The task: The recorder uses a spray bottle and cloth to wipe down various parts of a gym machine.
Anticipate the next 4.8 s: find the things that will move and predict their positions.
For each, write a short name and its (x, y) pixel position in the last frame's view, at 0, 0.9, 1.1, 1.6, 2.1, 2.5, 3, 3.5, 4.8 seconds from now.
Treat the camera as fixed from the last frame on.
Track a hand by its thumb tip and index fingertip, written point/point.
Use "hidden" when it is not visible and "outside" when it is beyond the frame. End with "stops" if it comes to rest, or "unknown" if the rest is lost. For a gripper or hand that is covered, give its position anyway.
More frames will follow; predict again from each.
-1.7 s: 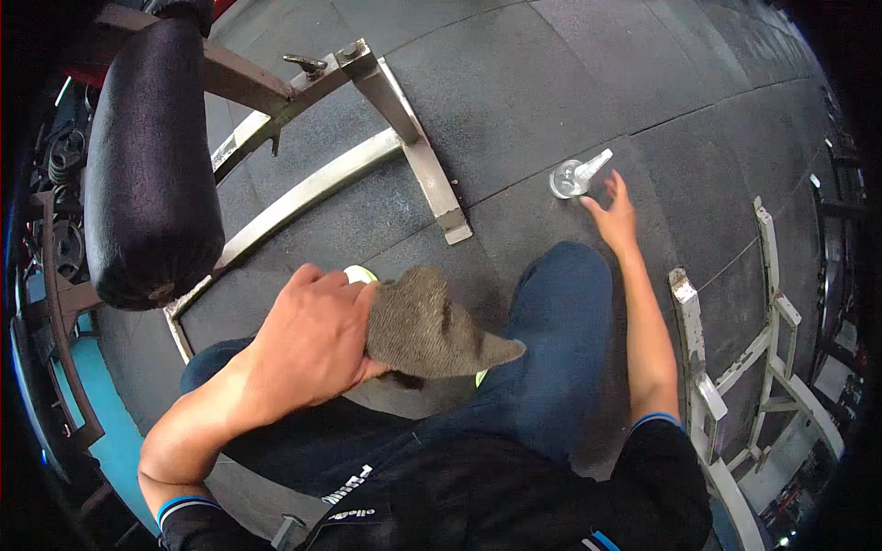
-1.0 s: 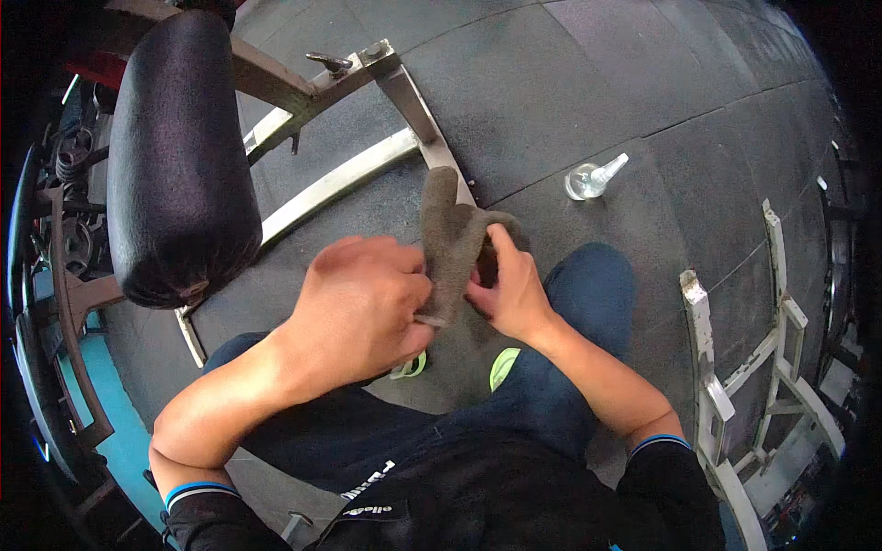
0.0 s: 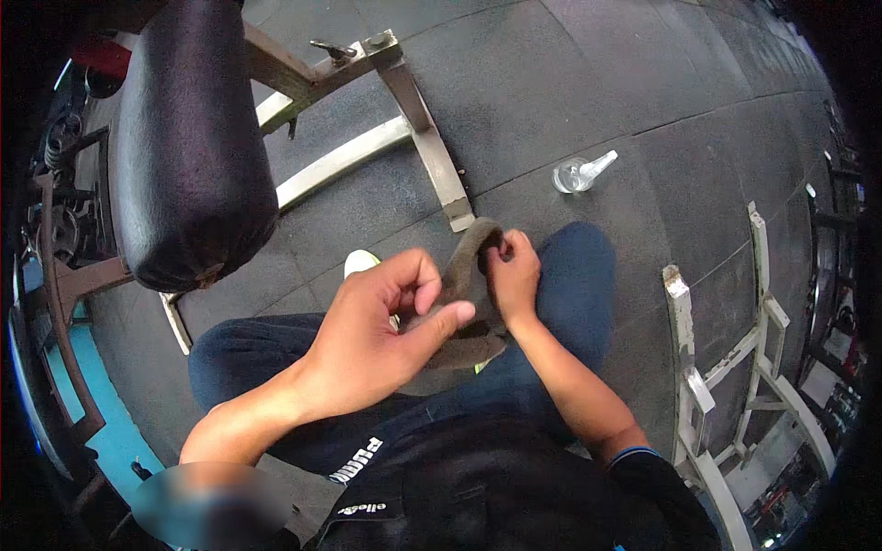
olive-brown cleaning cloth: (466, 282) (502, 231) (517, 323) (510, 329) (505, 211) (427, 154) (440, 192) (434, 194) (421, 156)
left hand: (466, 314)/(407, 313) (465, 353)/(478, 278) (476, 357)/(474, 276) (467, 305)/(482, 291) (438, 385)/(457, 327) (194, 348)/(187, 302) (66, 288)/(73, 176) (104, 276)/(119, 168) unknown
right hand: (487, 249)/(498, 249) (513, 267)/(511, 219) (503, 331)/(500, 272) (475, 351)/(488, 297) (512, 207)/(510, 187) (432, 159)/(436, 156) (448, 198)/(450, 198) (441, 195)/(444, 196) (431, 160)/(435, 162)

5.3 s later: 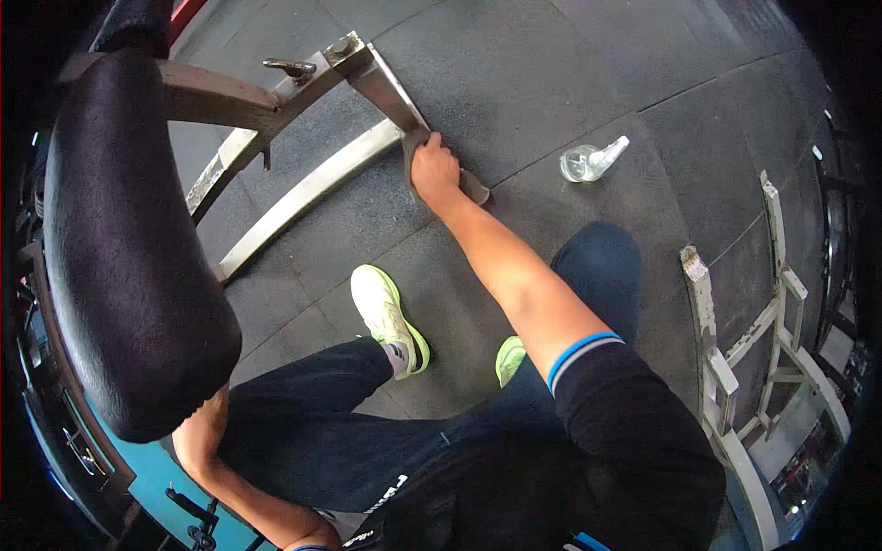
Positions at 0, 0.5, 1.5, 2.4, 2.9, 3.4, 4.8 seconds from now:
olive-brown cleaning cloth: (415, 154) (377, 60) (373, 78) (191, 88) (213, 70) (268, 201) (277, 98)
black padded roller: (131, 255) (131, 255) (131, 255) (131, 255) (131, 255) (177, 322) (268, 399)
left hand: (232, 373)/(215, 356) (248, 354)/(229, 346) (257, 338)/(234, 314) (248, 331)/(224, 309) (209, 327)/(188, 303) (98, 312)/(125, 202) (246, 418)/(230, 335)
right hand: (420, 155)/(428, 155) (350, 72)/(360, 42) (350, 69)/(354, 50) (182, 99)/(176, 52) (186, 65)/(160, 36) (265, 278)/(231, 195) (225, 80)/(219, 62)

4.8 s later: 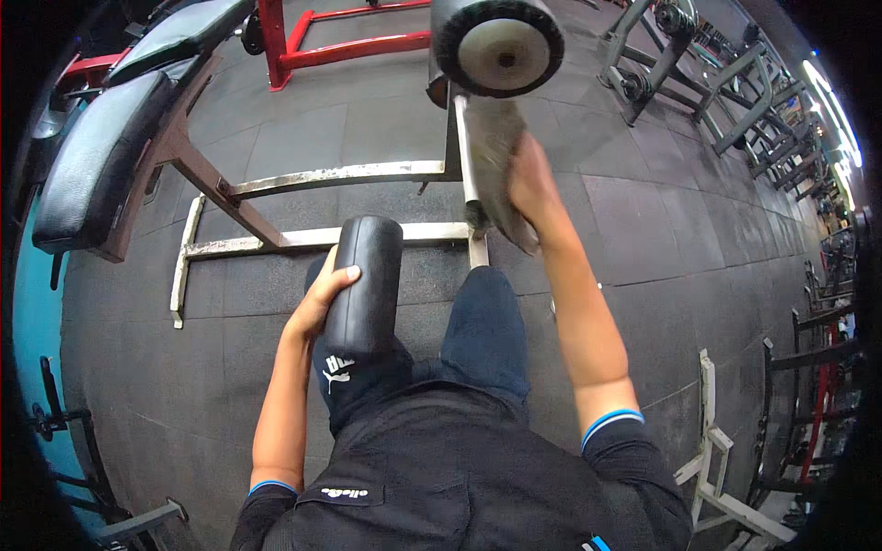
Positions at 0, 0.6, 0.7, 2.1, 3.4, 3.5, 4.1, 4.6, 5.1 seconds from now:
olive-brown cleaning cloth: (493, 168) (477, 202) (461, 153) (488, 234) (422, 309) (404, 303) (392, 292) (401, 284) (405, 290)
clear spray bottle: (567, 300) (567, 300) (567, 300) (567, 300) (567, 300) (567, 300) (565, 301) (585, 275) (554, 261)
black padded roller: (365, 285) (388, 286) (392, 286) (296, 213) (292, 340) stops
left hand: (352, 279)/(352, 245) (375, 271)/(381, 263) (381, 271)/(384, 261) (322, 240)/(258, 197) (416, 301)/(409, 278) (391, 285)/(388, 274) (374, 257)/(374, 259) (383, 251)/(384, 255) (392, 254)/(391, 257)
right hand: (489, 148)/(480, 137) (501, 141)/(486, 136) (499, 101)/(475, 102) (525, 193)/(516, 183) (486, 318)/(470, 309) (557, 293)/(567, 284) (570, 289)/(596, 291) (622, 249)/(608, 229) (541, 189)/(533, 204)

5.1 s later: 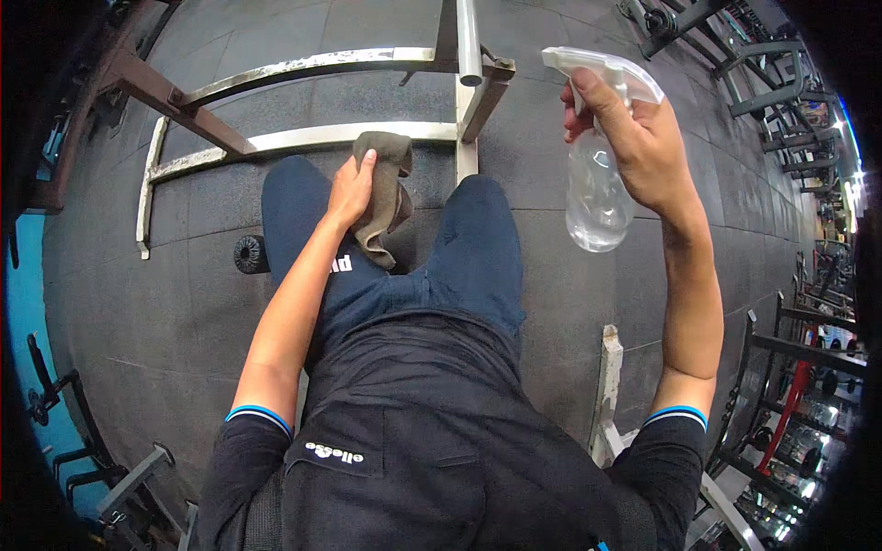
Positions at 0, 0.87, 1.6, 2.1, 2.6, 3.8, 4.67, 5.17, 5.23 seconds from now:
olive-brown cleaning cloth: (384, 193) (387, 170) (439, 171) (461, 211) (506, 218) (472, 114) (465, 122) (443, 39) (446, 39)
clear spray bottle: (599, 172) (591, 205) (557, 259) stops
left hand: (372, 150)/(371, 155) (383, 167)/(371, 159) (438, 141)/(416, 131) (426, 155)/(410, 145) (418, 170)/(438, 148) (475, 153)/(462, 80) (402, 139)/(393, 95) unknown
right hand: (584, 78)/(564, 98) (615, 166)/(613, 156) (567, 245)/(597, 242) (513, 200)/(517, 189) (536, 223)/(534, 175) (459, 26)/(446, 58) (493, 37)/(459, 45) outside outside

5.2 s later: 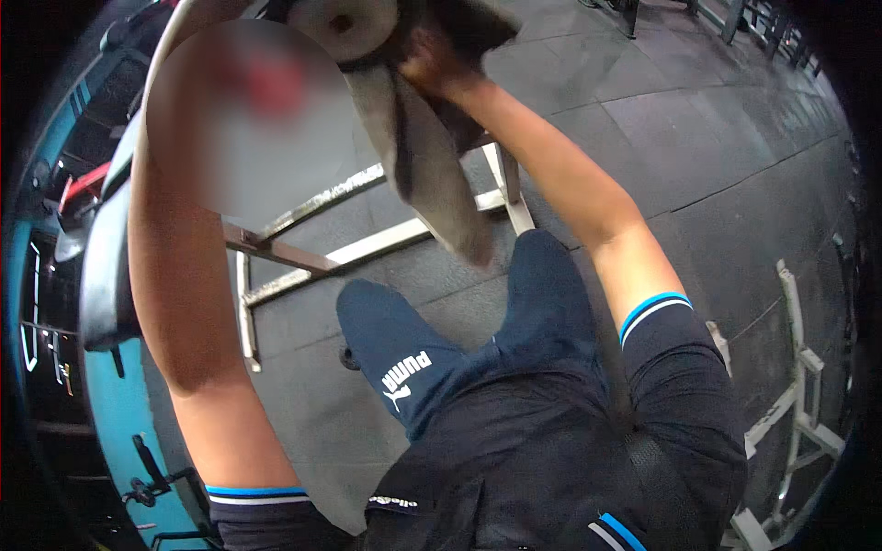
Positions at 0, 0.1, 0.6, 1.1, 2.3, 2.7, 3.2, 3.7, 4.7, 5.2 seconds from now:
olive-brown cleaning cloth: (427, 138) (432, 134) (394, 119) (401, 77) (425, 190) (416, 197) (403, 140) (457, 148) (452, 146) (495, 81)
right hand: (380, 55)/(367, 34) (379, 44)/(362, 24) (353, 27)/(341, 6) (415, 34)/(404, 20) (415, 98)/(395, 114) (427, 133)/(407, 149) (406, 87)/(389, 101) (483, 102)/(464, 91) (457, 165)/(453, 154) (554, 41)/(529, 26)

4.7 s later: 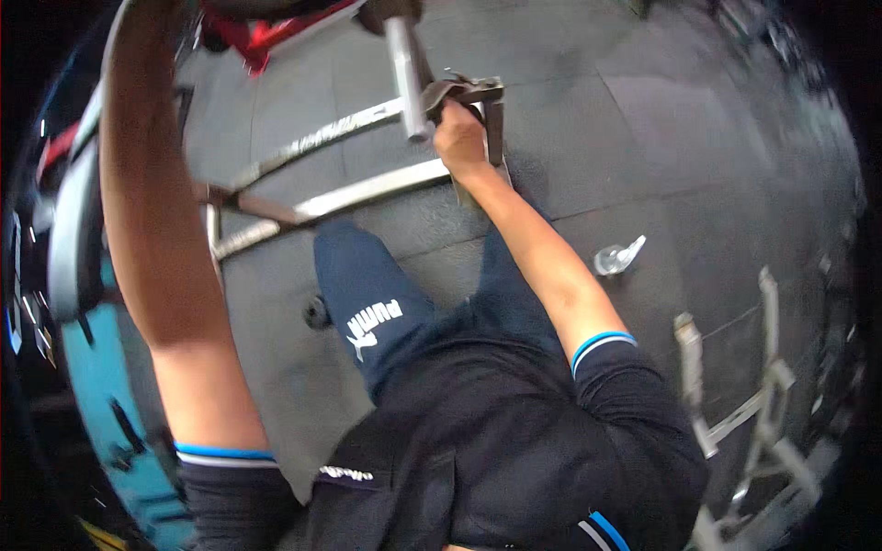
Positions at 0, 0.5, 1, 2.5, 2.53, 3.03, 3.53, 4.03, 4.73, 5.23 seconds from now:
olive-brown cleaning cloth: (444, 99) (501, 39) (491, 173) (553, 226) (555, 225) (585, 218) (530, 262) (516, 245) (499, 201) (520, 187)
black padded roller: (317, 311) (317, 311) (309, 310) (328, 307) (330, 305) (256, 247) (445, 246) (430, 148) (375, 48) (423, 64)
right hand: (447, 119)/(444, 107) (572, 9)/outside (512, 133)/(506, 117) (615, 183)/(602, 176) (615, 181)/(600, 175) (661, 186)/(635, 166) (496, 312)/(533, 210) (480, 229)/(520, 152) (476, 124)/(498, 100) (545, 171)/(542, 160)

